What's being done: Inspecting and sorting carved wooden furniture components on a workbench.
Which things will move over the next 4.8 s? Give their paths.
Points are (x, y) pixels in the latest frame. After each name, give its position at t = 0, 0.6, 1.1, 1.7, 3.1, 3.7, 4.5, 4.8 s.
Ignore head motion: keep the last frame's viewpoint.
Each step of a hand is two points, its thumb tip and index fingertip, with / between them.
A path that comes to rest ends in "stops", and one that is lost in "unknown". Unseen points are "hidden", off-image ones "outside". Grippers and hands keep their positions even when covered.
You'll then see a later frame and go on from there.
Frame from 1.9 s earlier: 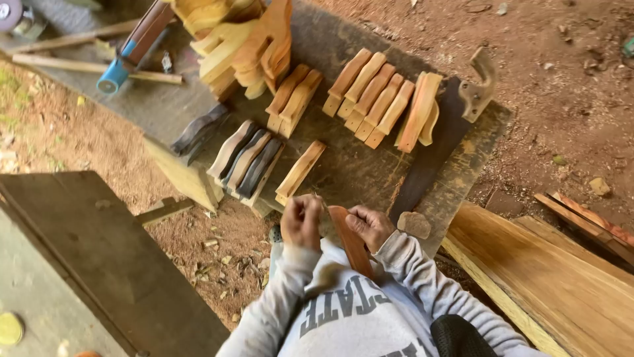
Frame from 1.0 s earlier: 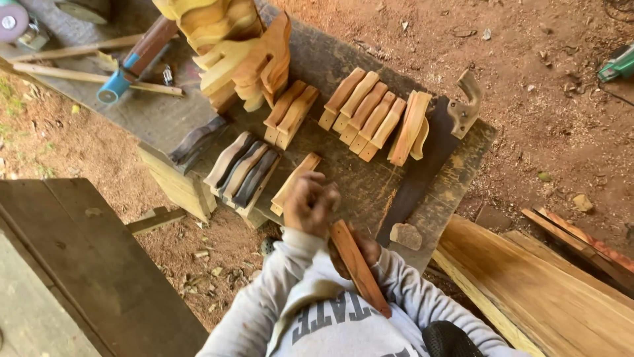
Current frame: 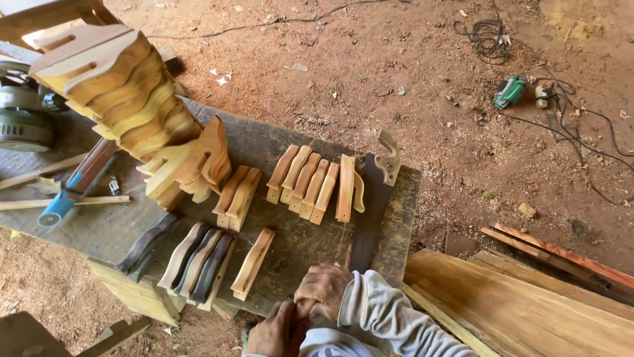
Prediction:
two-tone carved wooden hook: (305, 309) (290, 268) (309, 243) (314, 242) (340, 310) (326, 324) (322, 323) (321, 323)
reddish carved wooden hook: (346, 187) (351, 194) (364, 223) (325, 271) (321, 250) (323, 236) stops
left hand: (307, 323)/(294, 312) (287, 301)/(285, 298) (306, 274)/(290, 268) (295, 296)/(289, 292) (306, 262)/(295, 251) (325, 327)/(314, 324) (321, 291)/(314, 294) (321, 292)/(312, 294)
right hand: (312, 299)/(300, 294) (353, 199)/(357, 194) (380, 220)/(373, 217) (332, 258)/(319, 265) (328, 339)/(355, 300) outside/(333, 337) outside/(334, 329) (316, 354)/(335, 330)

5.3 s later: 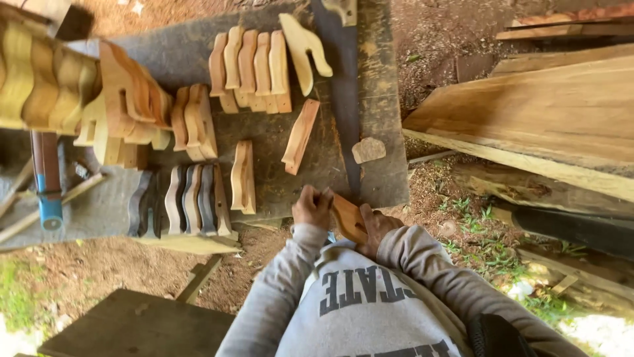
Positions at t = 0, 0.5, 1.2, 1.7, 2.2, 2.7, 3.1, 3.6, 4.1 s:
two-tone carved wooden hook: (348, 218) (347, 217) (346, 211) (345, 213) (344, 209) (345, 211) (349, 211) (354, 205) (356, 202)
left hand: (331, 187)/(322, 195) (337, 189)/(330, 199) (332, 192)/(324, 201) (341, 207)/(331, 211) (340, 211)/(334, 208) (323, 184)/(315, 193) (342, 201)/(332, 207) (349, 212)/(339, 216) (345, 189)/(336, 196)

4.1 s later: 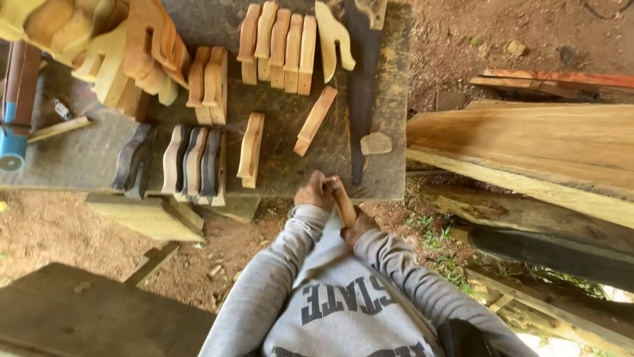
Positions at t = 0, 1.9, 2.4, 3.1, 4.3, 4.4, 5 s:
two-tone carved wooden hook: (343, 202) hidden (327, 219) (335, 222) (342, 209) (340, 206) (333, 192)
left hand: (338, 186)/(328, 191) (312, 188)/(308, 197) (296, 217)/(293, 225) (307, 188)/(298, 191) (316, 201)/(309, 206) (329, 212)/(321, 212) (347, 193)/(331, 197)

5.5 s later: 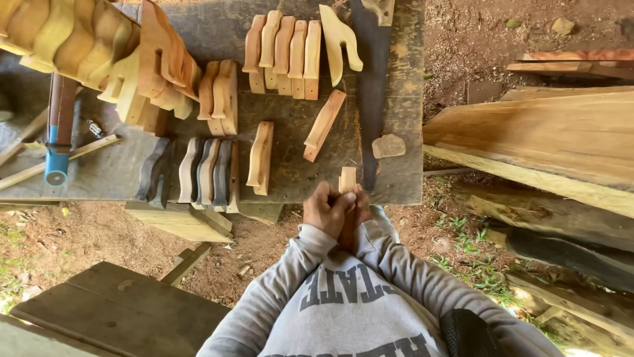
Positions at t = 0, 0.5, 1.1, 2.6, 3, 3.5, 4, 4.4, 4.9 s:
two-tone carved wooden hook: (347, 198) (342, 210) (346, 200) (340, 183) (338, 193) (338, 202) (349, 197) (369, 176) (378, 155)
left hand: (352, 195)/(339, 201) (347, 193)/(334, 199) (350, 181)/(339, 187) (348, 199)/(338, 202) (342, 174)/(329, 178) (331, 171)/(320, 177) (312, 163)/(303, 171) (307, 203)/(304, 209) (385, 196)/(373, 190)
right hand: (352, 190)/(339, 194) (343, 185)/(343, 182) (352, 176)/(333, 185) (321, 206)/(333, 174) (316, 220)/(337, 177) (335, 192)/(329, 190) (358, 180)/(342, 202) (385, 154)/(353, 168) (393, 127)/(369, 148)

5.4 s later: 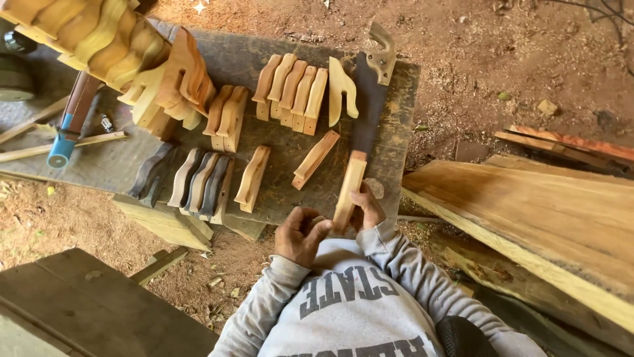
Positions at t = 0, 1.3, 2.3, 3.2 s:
two-tone carved wooden hook: (349, 192) (321, 178) (321, 177) (333, 167)
reddish carved wooden hook: (315, 159) (315, 159) (290, 165) (320, 144)
pale yellow carved wooden hook: (341, 90) (341, 90) (341, 90) (358, 93)
tan carved wooden hook: (253, 178) (256, 170) (253, 204) (265, 208)
left hand: (336, 224)/(321, 218) (260, 195)/(245, 196) (251, 226)/(241, 229) (335, 193)/(308, 172)
right hand: (354, 189)/(354, 180) (331, 163)/(302, 158) (308, 162)/(294, 161) (349, 99)/(365, 90)

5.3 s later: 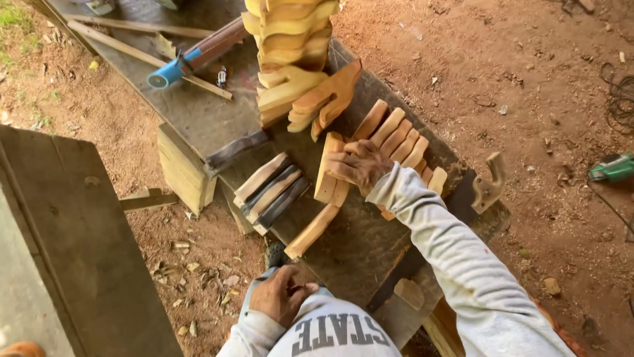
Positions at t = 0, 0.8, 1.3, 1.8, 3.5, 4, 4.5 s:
tan carved wooden hook: (312, 231) (312, 203) (316, 230) (382, 254) (353, 244) (355, 248) (358, 249)
pair of orange-brown wooden hooks: (335, 169) (365, 220) (360, 222) (396, 236) stops
left hand: (315, 285)/(298, 278) (303, 233)/(288, 226) (310, 256)/(310, 254) (342, 271)/(340, 280) (373, 279)/(363, 280) (375, 285)/(361, 285) (376, 290)/(361, 291)
right hand: (336, 170)/(326, 165) (356, 243)/(348, 234) (345, 238)/(343, 213) (398, 275)/(405, 257) (356, 270)/(356, 262) (372, 268)/(363, 267) (361, 273)/(363, 264)

